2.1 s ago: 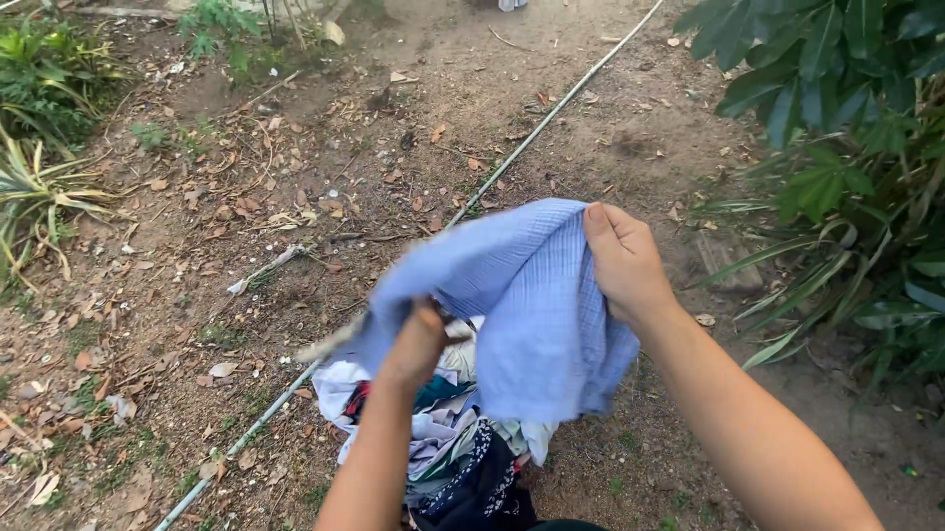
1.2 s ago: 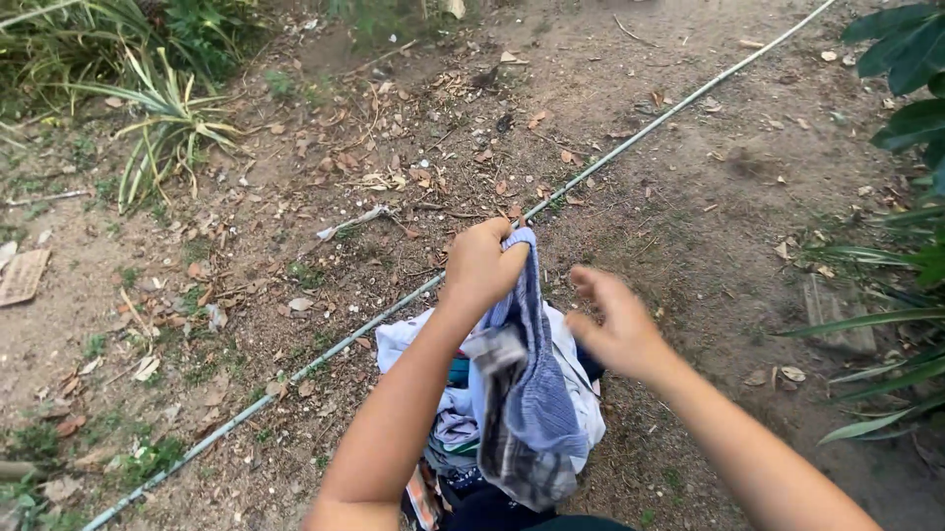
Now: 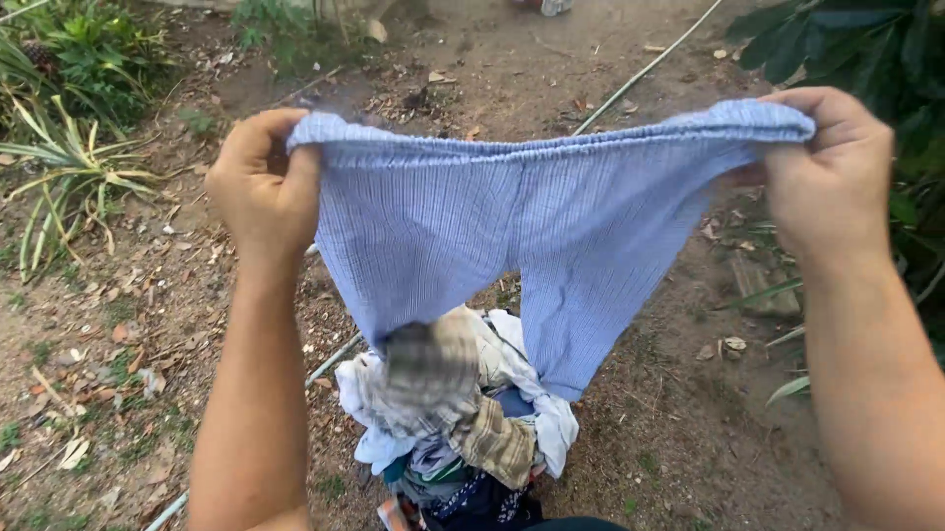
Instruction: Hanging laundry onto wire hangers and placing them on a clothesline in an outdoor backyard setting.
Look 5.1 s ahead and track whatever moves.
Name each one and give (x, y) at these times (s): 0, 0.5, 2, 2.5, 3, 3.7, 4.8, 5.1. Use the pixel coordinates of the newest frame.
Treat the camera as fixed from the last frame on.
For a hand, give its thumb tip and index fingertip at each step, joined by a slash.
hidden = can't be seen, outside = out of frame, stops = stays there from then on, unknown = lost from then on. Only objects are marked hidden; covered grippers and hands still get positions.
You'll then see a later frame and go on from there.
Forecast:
light blue striped shorts: (517, 221) (606, 228) (721, 236) (730, 230) (739, 224) (755, 217) (760, 452) (941, 513)
silver wire hanger: hidden hidden hidden outside outside (887, 237) outside outside
left hand: (303, 131)/(300, 117) (397, 130)/(392, 116) (673, 215)/(655, 216) unknown
right hand: (762, 117)/(757, 109) (886, 207)/(878, 202) outside outside outside/(905, 11) outside outside outside

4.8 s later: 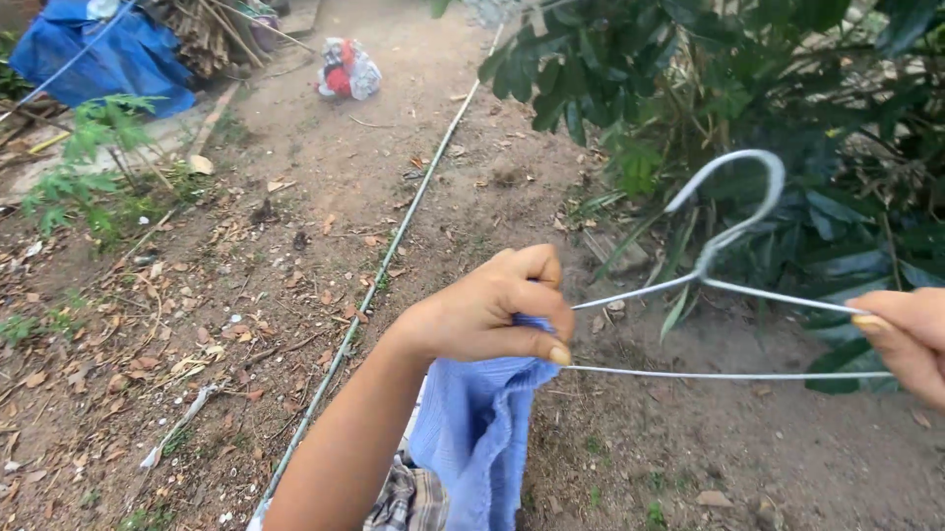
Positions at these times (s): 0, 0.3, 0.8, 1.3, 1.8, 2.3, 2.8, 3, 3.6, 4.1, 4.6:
light blue striped shorts: (475, 428) (578, 411) (532, 399) (498, 400) (531, 407) (562, 400) (480, 435) (470, 424) (477, 388) (535, 431) (589, 420)
silver wire hanger: (706, 310) (688, 274) (645, 199) (570, 205) (475, 366) (585, 320) (634, 306) (599, 283) (425, 338) (542, 340) (562, 329)
left hand: (559, 373)/(562, 343) (653, 320)/(637, 299) (578, 284)/(548, 269) (487, 273)/(468, 267) (433, 426)/(419, 413) (538, 394)/(527, 376) (510, 355)/(498, 344) (484, 336)/(466, 326) (318, 400)/(310, 390) (444, 389)/(433, 379) (446, 367)/(441, 348)
right hand: (867, 319)/(856, 306) (861, 310)/(878, 290) (609, 471)/(595, 409) (631, 520)/(618, 497) (718, 411)/(730, 383) (640, 374)/(627, 312) (667, 308)/(653, 289) (643, 430)/(651, 417) (664, 429)/(673, 408) (612, 363)/(608, 336) (639, 345)/(640, 329)

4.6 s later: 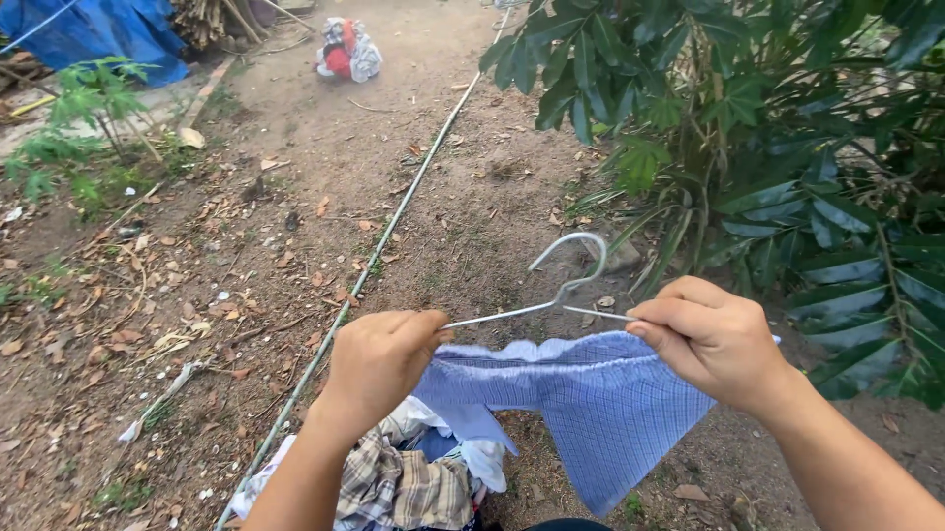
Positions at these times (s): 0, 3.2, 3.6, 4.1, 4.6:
light blue striped shorts: (583, 398) outside hidden hidden hidden
beige plaid garment: (402, 479) (402, 479) (402, 479) (402, 479) (330, 463)
left hand: (444, 342)/(440, 323) (495, 407)/(492, 401) outside outside (343, 519)/(340, 518)
right hand: (635, 329)/(637, 313) outside (600, 342)/(606, 328) (488, 381)/(486, 355) (476, 398)/(476, 370)

